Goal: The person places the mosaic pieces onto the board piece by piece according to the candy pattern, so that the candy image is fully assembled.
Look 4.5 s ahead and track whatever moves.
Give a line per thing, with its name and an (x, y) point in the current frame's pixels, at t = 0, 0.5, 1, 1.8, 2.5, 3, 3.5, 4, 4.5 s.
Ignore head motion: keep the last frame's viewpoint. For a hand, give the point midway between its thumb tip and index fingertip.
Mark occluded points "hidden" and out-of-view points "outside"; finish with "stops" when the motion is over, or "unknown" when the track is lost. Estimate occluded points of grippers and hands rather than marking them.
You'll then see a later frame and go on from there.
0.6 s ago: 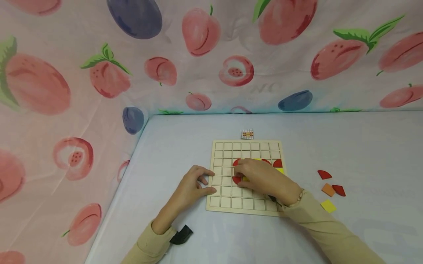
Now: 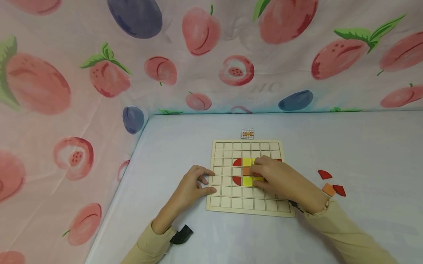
yellow square tile: (328, 206) (328, 206) (328, 206) (328, 206) (328, 206) (329, 203) (328, 200) (319, 194) (303, 189)
right hand: (254, 181) (268, 182) (279, 186) (300, 197) (321, 207) (325, 207) (325, 204) (316, 199) (302, 192)

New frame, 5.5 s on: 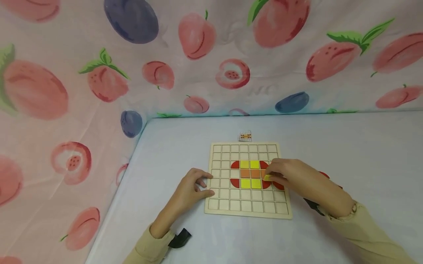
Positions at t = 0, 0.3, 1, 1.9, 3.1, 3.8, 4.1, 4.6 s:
yellow square tile: (268, 177) (260, 174) (243, 170) (235, 172) stops
right hand: (268, 180) (260, 176) (244, 171) (236, 173) (234, 172) (236, 174) stops

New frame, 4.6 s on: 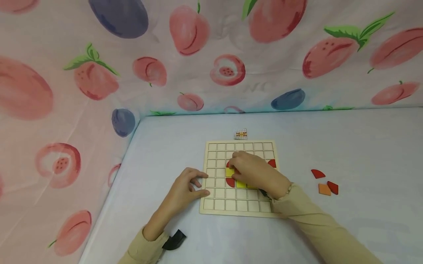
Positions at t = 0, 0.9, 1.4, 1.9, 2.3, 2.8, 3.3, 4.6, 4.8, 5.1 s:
yellow square tile: (230, 172) (230, 172) (229, 172) (221, 171) stops
right hand: (233, 172) (233, 171) (229, 171) (221, 170) (220, 171) (222, 172) (241, 171) (307, 185) (313, 189) (319, 192)

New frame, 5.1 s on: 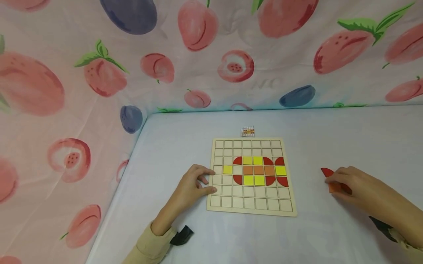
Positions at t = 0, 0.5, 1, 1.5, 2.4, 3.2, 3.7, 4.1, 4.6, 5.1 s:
orange square tile: (334, 188) (335, 187) (325, 184) (305, 176) (262, 170) (240, 168) stops
right hand: (329, 191) (329, 190) (322, 188) (304, 179) (262, 172) (238, 169) (236, 170) (237, 170) (237, 169) (257, 171)

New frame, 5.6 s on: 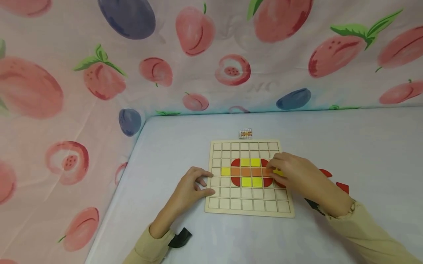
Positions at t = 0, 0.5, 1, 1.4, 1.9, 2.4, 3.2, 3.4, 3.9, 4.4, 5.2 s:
red quarter-circle tile: (326, 173) (326, 173) (326, 173) (326, 173) (323, 171) (325, 171) (326, 171) (323, 173) (305, 170) (279, 163) (251, 161)
right hand: (270, 175) (289, 174) (308, 175) (316, 175) (318, 176) (319, 177) (321, 176) (319, 176) (302, 172) (280, 165) (249, 162)

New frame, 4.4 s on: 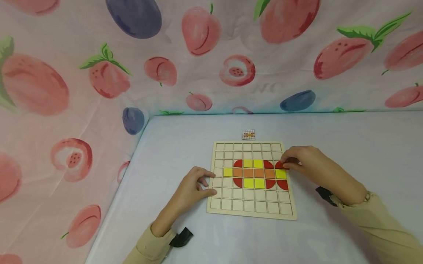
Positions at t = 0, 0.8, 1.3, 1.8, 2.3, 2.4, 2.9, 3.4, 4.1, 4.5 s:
red quarter-circle tile: (282, 165) (254, 162) (238, 162) (230, 162) stops
right hand: (283, 167) (252, 163) (236, 162) (227, 161) (226, 161) (225, 162) (226, 163) (226, 164) (236, 164) (254, 166)

